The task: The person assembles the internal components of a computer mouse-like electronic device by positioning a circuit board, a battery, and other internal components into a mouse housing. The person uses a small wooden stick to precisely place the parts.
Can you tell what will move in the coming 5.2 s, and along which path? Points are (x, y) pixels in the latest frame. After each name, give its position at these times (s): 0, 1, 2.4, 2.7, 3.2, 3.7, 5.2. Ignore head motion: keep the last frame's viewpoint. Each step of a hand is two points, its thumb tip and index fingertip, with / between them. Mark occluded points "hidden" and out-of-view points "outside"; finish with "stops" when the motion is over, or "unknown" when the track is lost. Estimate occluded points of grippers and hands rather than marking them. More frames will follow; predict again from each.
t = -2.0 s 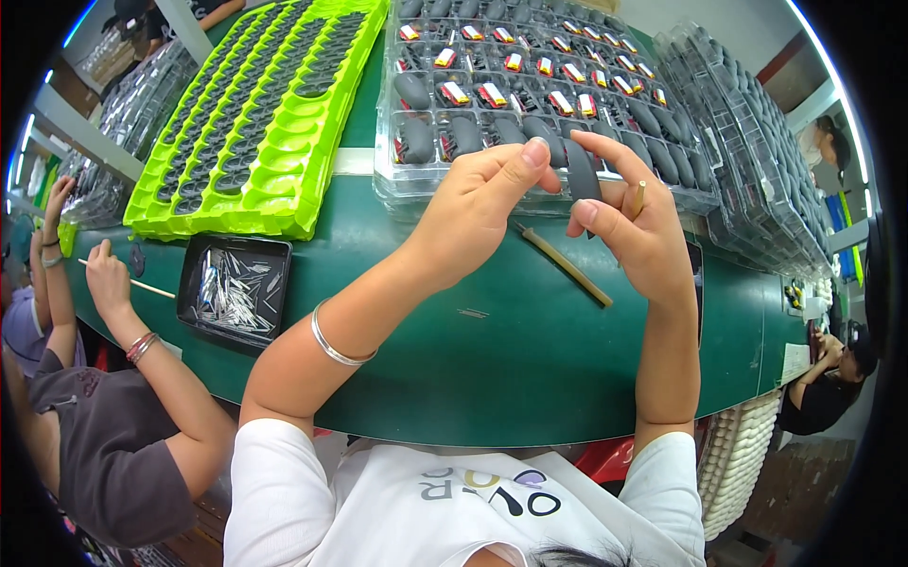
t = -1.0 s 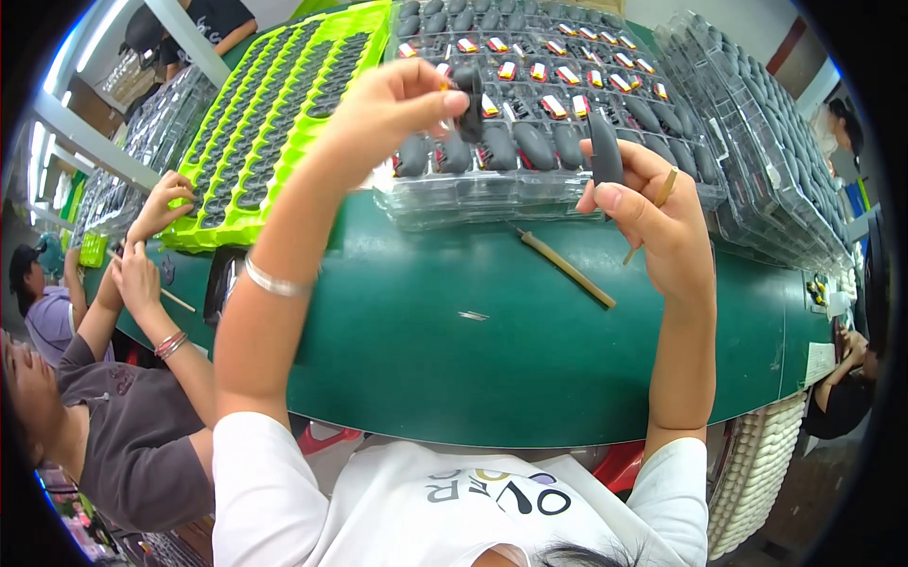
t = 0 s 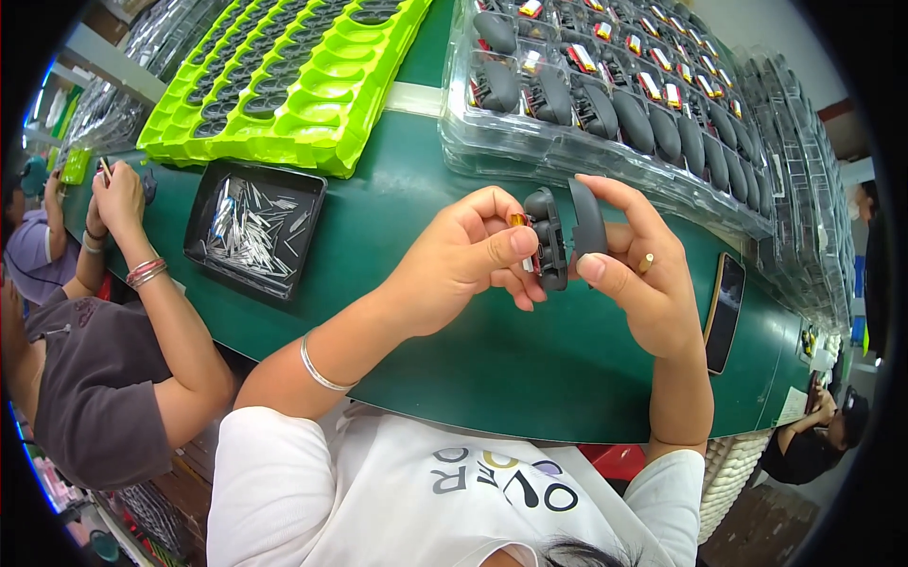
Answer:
dark gray oval lid: (587, 224) (576, 230) (502, 208) (492, 203) (498, 215) (539, 284) (522, 313)
dark inner housing with battery: (542, 241) (542, 245) (466, 216) (474, 204) (487, 212) (533, 262) (523, 291)
thin wooden stick: (645, 262) (633, 273) (629, 242) (585, 291) (594, 279) (640, 295) (598, 285)
left hand: (533, 230)/(522, 230) (530, 232)/(518, 234) (479, 196)/(478, 190) (458, 172)/(478, 168) (445, 171)/(503, 169) (522, 272)/(554, 237) (530, 275)/(554, 289)
right hand: (585, 258)/(583, 187) (575, 269)/(577, 189) (580, 255)/(572, 212) (550, 299)/(549, 286) (562, 275)/(565, 263) (572, 287)/(573, 274) (561, 295)/(573, 282)

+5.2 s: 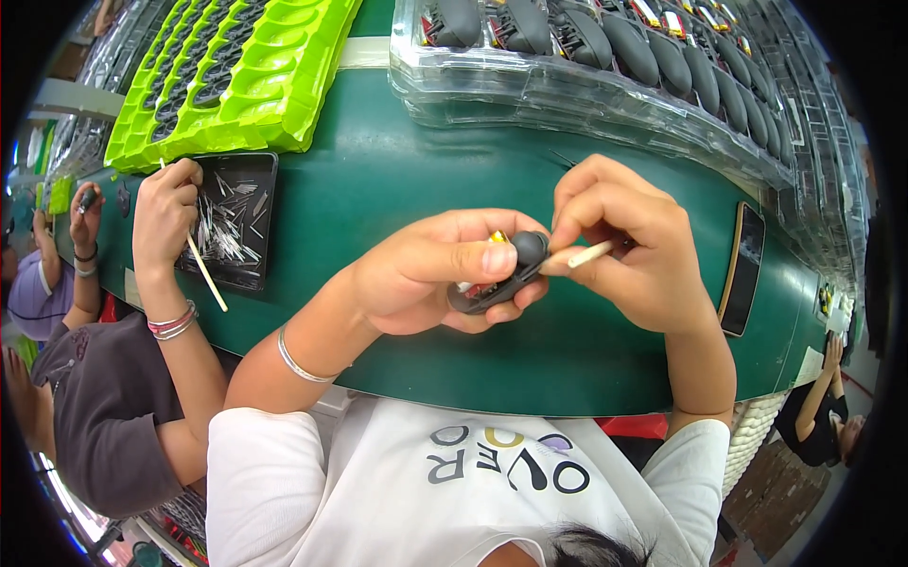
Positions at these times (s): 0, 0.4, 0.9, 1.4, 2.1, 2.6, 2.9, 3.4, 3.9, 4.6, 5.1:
dark gray oval lid: (511, 288) (498, 309) (484, 278) (483, 287) (479, 291) (481, 291) (483, 281) (474, 220) (480, 228) (498, 201) (492, 224)
dark inner housing with battery: (504, 269) (488, 299) (470, 268) (470, 275) (469, 278) (476, 278) (478, 267) (456, 211) (458, 229) (479, 206) (467, 237)
thin wooden stick: (603, 249) (605, 292) (634, 232) (631, 241) (621, 243) (614, 244) (614, 243) (652, 194) (618, 251) (601, 263) (595, 264)
awl with tan handle: (606, 189) (606, 189) (606, 189) (606, 189) (606, 189) (606, 189) (606, 189) (593, 175) (530, 234) (514, 251) (510, 242)
thin metal pin: hidden hidden (521, 263) (515, 279) (511, 283) hidden hidden hidden hidden hidden hidden
left hand: (514, 245)/(551, 254) (524, 262)/(540, 292) (492, 212)/(530, 261) (503, 232)/(527, 273) (515, 242)/(523, 279) (525, 240)/(527, 279) (529, 224)/(516, 272) (464, 156)/(515, 181) (483, 178)/(519, 197) (501, 202)/(522, 202) (494, 185)/(520, 197)
right hand: (559, 263)/(572, 246) (547, 302)/(564, 282) (568, 255)/(583, 245) (561, 270)/(577, 258) unknown

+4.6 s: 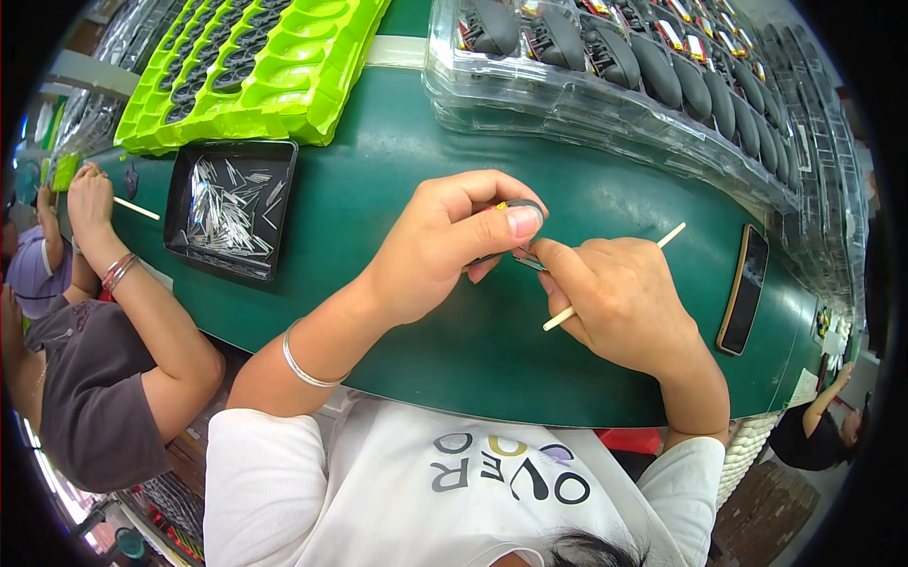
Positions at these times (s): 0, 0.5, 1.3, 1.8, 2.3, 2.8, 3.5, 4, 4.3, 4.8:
dark gray oval lid: (522, 210) (516, 232) (517, 243) (511, 213) (518, 191) (523, 173) (526, 166) (534, 160) (540, 149) (592, 138)
dark inner housing with battery: (504, 213) (490, 243) (495, 254) (487, 237) (500, 263) (546, 184) (550, 181) (559, 178) (569, 171) (618, 167)
thin wooden stick: (616, 276) (610, 277) (616, 280) (612, 249) (616, 256) (630, 210) (637, 212) (642, 210) (649, 206) (670, 222)
awl with tan handle: (536, 259) (534, 251) (534, 257) (580, 251) (629, 245) stops
left hand: (528, 210)/(544, 212) (523, 193)/(542, 207) (526, 203)/(545, 215) (512, 191)/(523, 201) (538, 306)/(544, 195) unknown
right hand: (550, 285)/(560, 271) (549, 281)/(551, 260) (555, 289)/(550, 261) (554, 268)/(541, 234) (527, 288)/(524, 251) (554, 205)/(563, 166) (561, 199)/(575, 161) (564, 195)/(580, 157) (570, 192)/(589, 151) (602, 183)/(639, 141)

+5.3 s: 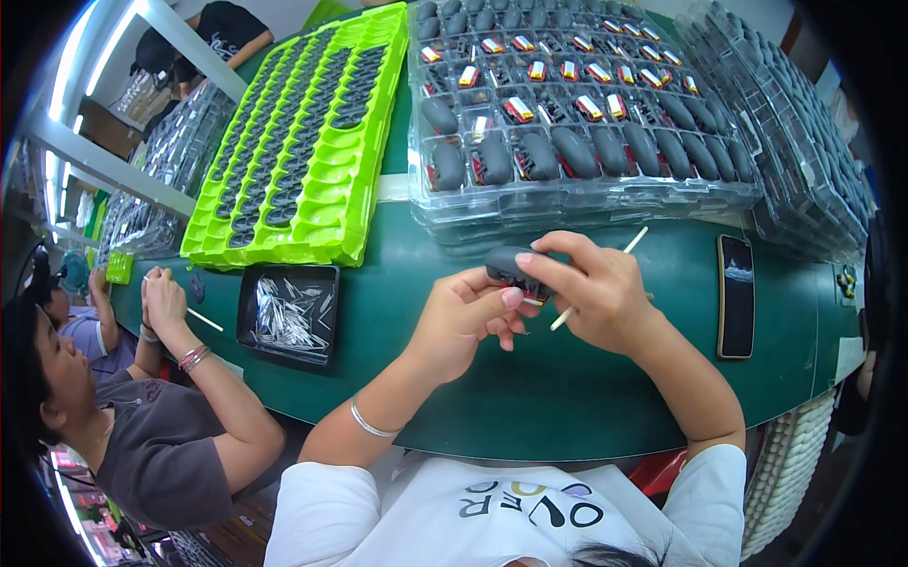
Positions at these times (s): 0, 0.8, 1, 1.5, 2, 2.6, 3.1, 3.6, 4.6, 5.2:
dark gray oval lid: (514, 265) (534, 274) (523, 285) (547, 144) (514, 126) (477, 108) stops
dark inner housing with battery: (522, 288) (528, 306) (522, 305) (536, 165) (505, 140) (469, 115) stops
thin wooden stick: (600, 278) (604, 294) (594, 302) (593, 141) (532, 96) (592, 96) (560, 54) (576, 216) (337, 181) (489, 256)
dark gray oval lid: (279, 217) (279, 217) (279, 217) (279, 217) (279, 217) (279, 217) (279, 217) (279, 217) (270, 209) (390, 312)
dark inner housing with battery: (518, 109) (518, 109) (518, 109) (518, 109) hidden hidden (530, 93) (525, 286) (460, 370) (457, 374)
left hand: (520, 287)/(528, 283) (519, 326)/(527, 307) (521, 311)/(525, 289) (582, 372)/(598, 339) unknown
right hand: (553, 283)/(532, 257) (554, 293)/(546, 258) (540, 310)/(534, 263) (555, 170)/(554, 133) (459, 108)/(481, 86) (528, 110)/(542, 94) (531, 91)/(550, 99) (548, 246)/(561, 227) (302, 210)/(305, 208) (451, 304)/(452, 287)

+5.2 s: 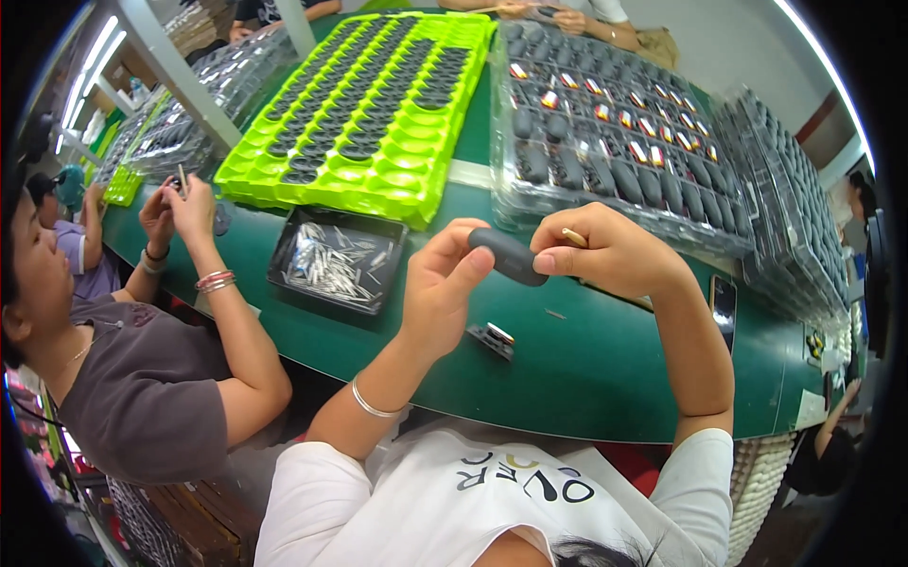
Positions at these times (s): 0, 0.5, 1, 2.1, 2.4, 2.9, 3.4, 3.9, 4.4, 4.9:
thin wooden stick: (575, 237) (642, 263) (640, 261) (634, 289) (630, 293) (633, 288) (632, 293) (616, 305) (624, 301) (604, 309)
dark gray oval lid: (508, 257) (637, 261) (627, 255) (593, 242) (576, 251) (578, 246) (578, 248) (575, 256) (541, 235) (536, 232)
dark inner housing with battery: (492, 340) (492, 340) (492, 340) (562, 279) (565, 281) (566, 273) (567, 276) (570, 285) (524, 245) (513, 238)
left hand: (480, 252)/(488, 235) (569, 237)/(591, 255) (483, 366)/(509, 324) (575, 311)/(565, 247) (580, 317)/(568, 248) (576, 304)/(564, 241) (575, 305)/(566, 245) (569, 312)/(567, 241) (551, 280)/(535, 198) (549, 261)/(520, 194)
right hand: (538, 268)/(535, 257) (604, 270)/(592, 220) (611, 266)/(599, 223) (598, 288)/(592, 235) (597, 295)/(588, 239) (599, 288)/(594, 234) (594, 293)/(590, 238) (581, 304)/(578, 246) (589, 291)/(588, 270) (566, 319)/(572, 313)

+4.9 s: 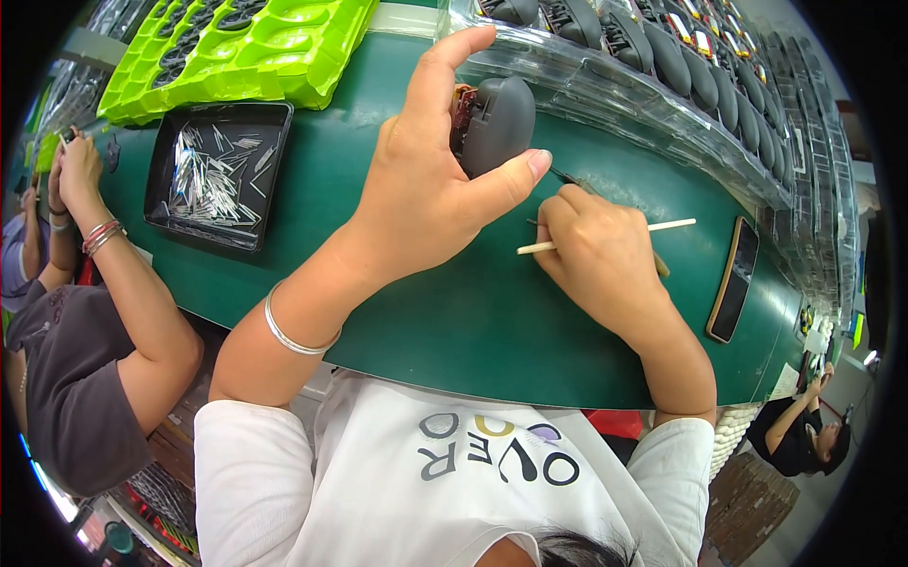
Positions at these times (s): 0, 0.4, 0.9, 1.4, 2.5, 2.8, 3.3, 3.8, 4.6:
thin wooden stick: (607, 235) (614, 222) (686, 273) (647, 266) (621, 294) (621, 232) (635, 251) (654, 236) (653, 246)
dark gray oval lid: (502, 126) (514, 138) (556, 239) (555, 237) (542, 274) (534, 269) (537, 256) (538, 260) (549, 252)
dark inner housing with battery: (468, 113) (481, 123) (567, 212) (567, 214) (553, 249) (549, 245) (543, 231) (545, 234) hidden
thin metal pin: hidden hidden (587, 239) (564, 234) (555, 265) (550, 261) (547, 245) (550, 247) hidden
left hand: (534, 159)/(486, 39) (537, 173)/(495, 50) (535, 236)/(591, 127) (532, 246)/(600, 135) (547, 287)/(550, 250) (533, 281)/(552, 232) (532, 270)/(541, 232) (529, 275)/(540, 235) (520, 268)/(517, 240)
right hand: (550, 238)/(560, 233) (589, 205)/(595, 195) (603, 241)/(611, 224) (579, 244)/(585, 229) (583, 260)/(589, 253) (580, 257)/(588, 244) (598, 240)/(613, 210) (593, 234)/(592, 221) (594, 226)/(589, 206)

